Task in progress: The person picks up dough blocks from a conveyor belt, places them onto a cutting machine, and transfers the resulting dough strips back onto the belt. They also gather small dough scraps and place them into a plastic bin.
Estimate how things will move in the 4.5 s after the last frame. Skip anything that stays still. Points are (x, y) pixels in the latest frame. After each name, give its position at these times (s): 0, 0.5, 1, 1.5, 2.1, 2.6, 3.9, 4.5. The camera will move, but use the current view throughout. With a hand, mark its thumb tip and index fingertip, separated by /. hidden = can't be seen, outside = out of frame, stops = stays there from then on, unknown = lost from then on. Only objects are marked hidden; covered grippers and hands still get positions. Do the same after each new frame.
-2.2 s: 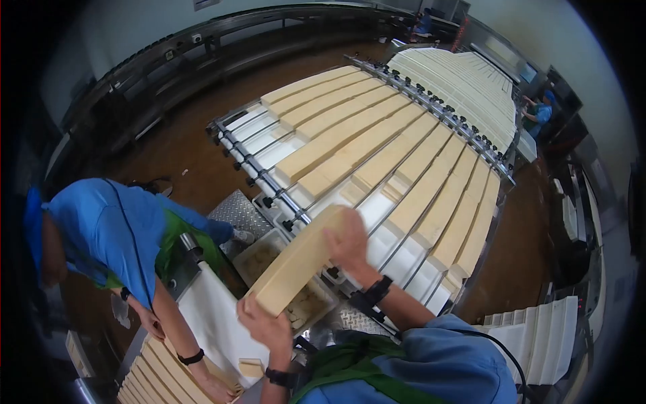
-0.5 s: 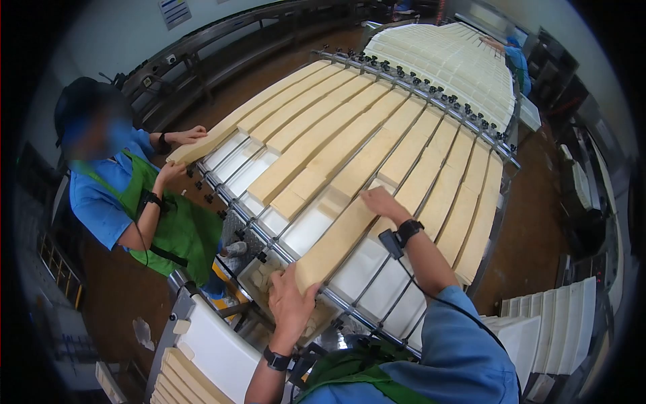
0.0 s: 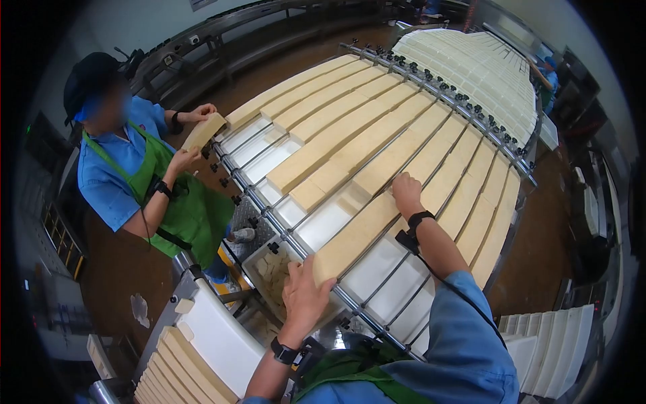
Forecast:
long dough block: (355, 235) (360, 231) (365, 228) (379, 216) hidden hidden hidden (388, 205)
long dough block: hidden hidden hidden hidden outside (171, 402) (190, 375) (239, 323)
left hand: (332, 281)/(312, 257) (335, 280)/(315, 254) (334, 262)/(317, 241) (276, 303)/(256, 289) outside outside (217, 400)/(198, 397) (234, 352)/(211, 343)
right hand: (399, 185)/(399, 184) (399, 187)/(400, 179) (372, 237)/(377, 221) (340, 263)/(340, 235) (179, 393)/(165, 390) (170, 380)/(163, 374) (191, 339)/(191, 322) (261, 292)/(274, 271)

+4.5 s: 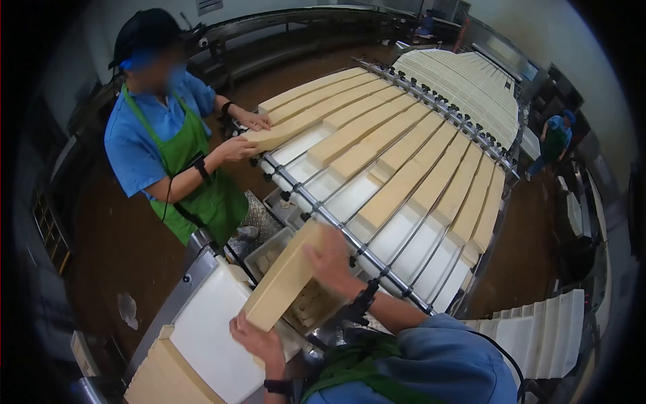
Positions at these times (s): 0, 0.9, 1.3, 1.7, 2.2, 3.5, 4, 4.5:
long dough block: (286, 276) (342, 202) (348, 195) (346, 196) (348, 194) (359, 184) (359, 184) hidden
long dough block: hidden hidden hidden hidden hidden (209, 363) (209, 363) (198, 371)
small dough scrap: hidden hidden (321, 211) (314, 224) hidden hidden hidden hidden
left hand: (263, 323)/(242, 311) (329, 230)/(309, 201) (327, 211)/(305, 199) (311, 223)/(307, 213) (289, 285)/(268, 276) (317, 313)/(303, 299) (303, 317)/(293, 307) (233, 401)/outside
right hand: (305, 247)/(319, 226) (354, 179)/(371, 168) (341, 198)/(354, 176) (322, 212)/(334, 186) (324, 218)/(341, 198) (426, 232)/(439, 210) (425, 221)/(442, 196) (238, 307)/(227, 295)

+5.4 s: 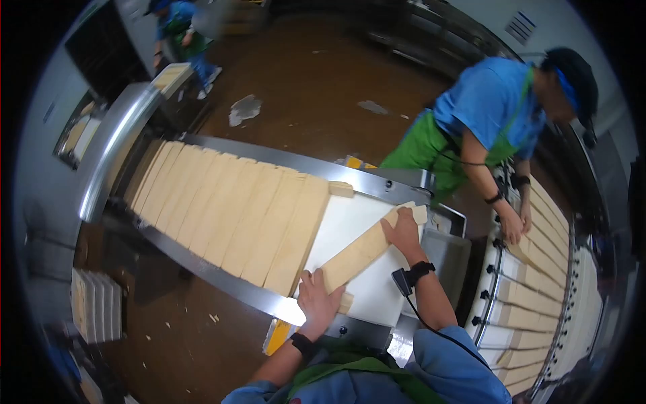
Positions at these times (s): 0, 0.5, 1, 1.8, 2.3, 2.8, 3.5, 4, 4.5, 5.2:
long dough block: (361, 252) (448, 285) (507, 342) (522, 348) (521, 348) (519, 344) (513, 343) stops
long dough block: (298, 234) (298, 234) hidden hidden hidden hidden hidden hidden hidden (409, 275)
left hand: (340, 288)/(317, 270) (383, 295)/(381, 270) (493, 353)/(503, 332) (488, 333)/(505, 325) (415, 309)/(420, 296) (424, 328)/(429, 318) (373, 322)/(374, 311) (335, 302)/(308, 288) (341, 308)/(315, 286) (367, 305)/(361, 278)
right hand: (381, 220)/(396, 210) (463, 277)/(480, 271) (518, 331)/(518, 333) (488, 342)/(498, 334) (487, 341)/(494, 335) (485, 341)/(487, 333) (479, 336)/(497, 319) (356, 224)/(360, 203) (349, 205)/(359, 193) (423, 254)/(439, 247)

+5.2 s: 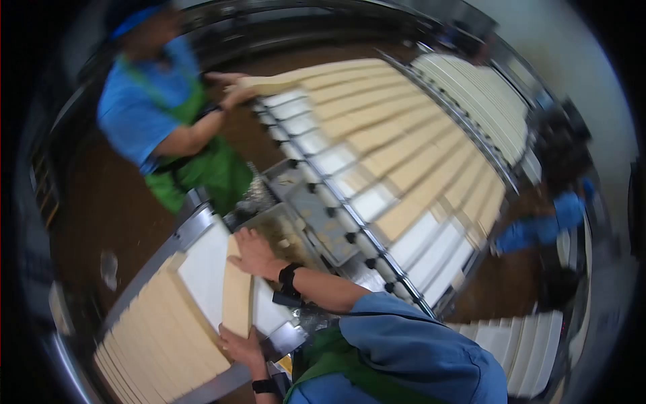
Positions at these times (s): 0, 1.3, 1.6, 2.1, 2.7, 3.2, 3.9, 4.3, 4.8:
long dough block: (239, 286) (436, 235) (442, 225) (436, 220) stops
long dough block: (197, 308) (197, 308) (197, 308) (197, 308) (225, 294) (240, 280) (250, 277) (392, 247) (427, 254)
left hand: (253, 330)/(221, 323) (408, 263)/(401, 243) (399, 261)/(402, 237) (275, 320)/(257, 311) (253, 340)/(226, 351) (262, 328)/(234, 337) (263, 324)/(233, 318) (375, 287)/(375, 255) (441, 288)/(435, 261)
right hand: (231, 259)/(239, 237) (437, 215)/(449, 204) (406, 259)/(413, 235) (374, 252)/(372, 225) (185, 273)/(176, 258) (199, 257)/(198, 238) (244, 239)/(251, 218) (455, 222)/(464, 215) (461, 221)/(468, 215)

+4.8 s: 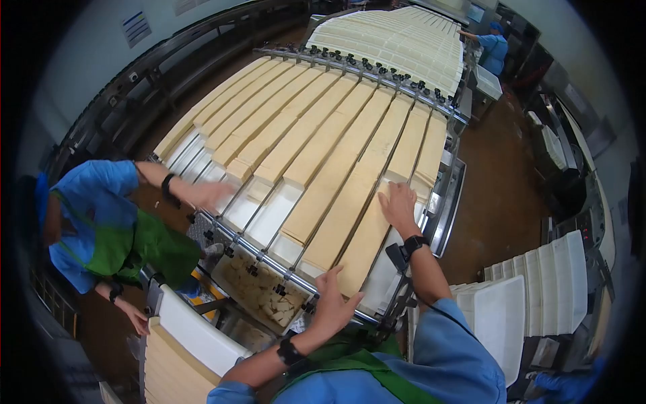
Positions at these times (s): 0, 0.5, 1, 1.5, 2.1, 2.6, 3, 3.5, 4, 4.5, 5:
long dough block: (365, 242) (368, 234) (370, 221) hidden hidden hidden hidden hidden hidden hidden hidden
long dough block: hidden hidden hidden (172, 381) (180, 378) (180, 378) (186, 355) (220, 320) (398, 252) (406, 231) (408, 223)
small dough scrap: hidden (350, 273) (269, 290) hidden hidden hidden hidden hidden hidden hidden hidden
left hand: (359, 295)/(340, 266) (351, 273)/(345, 249) (268, 299)/(259, 284) (207, 390)/(196, 395) (210, 395)/outside (210, 393)/(199, 403) (211, 382)/(191, 385) (219, 358)/(195, 346) (384, 313)/(368, 280) (396, 284)/(381, 257) (393, 277)/(391, 252)
right hand: (382, 195)/(391, 183) (355, 267)/(359, 237) (347, 274)/(341, 242) (263, 284)/(246, 262) (157, 355)/(149, 345) (158, 361)/(151, 349) (172, 326)/(170, 310) (226, 295)/(235, 274) (418, 198)/(418, 194) (422, 185)/(427, 172) (426, 175)/(426, 169)

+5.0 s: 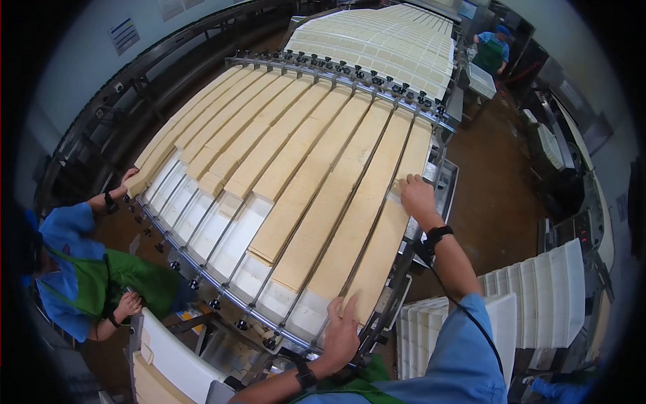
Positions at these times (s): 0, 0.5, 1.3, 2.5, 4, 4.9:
long dough block: (378, 258) (389, 235) (375, 247) hidden hidden hidden
long dough block: (176, 389) (176, 389) (176, 389) (188, 359) (191, 332) (247, 232)
left hand: (357, 321)/(353, 295) (357, 302)/(360, 273) (229, 354)/(210, 340) (201, 402)/outside (200, 375)/(177, 377) (219, 276)/(196, 264)
right hand: (404, 197)/(404, 190) (367, 298)/(370, 262) (365, 297)/(361, 291) (145, 359)/(136, 349) (150, 322)/(144, 299) (247, 201)/(258, 181)

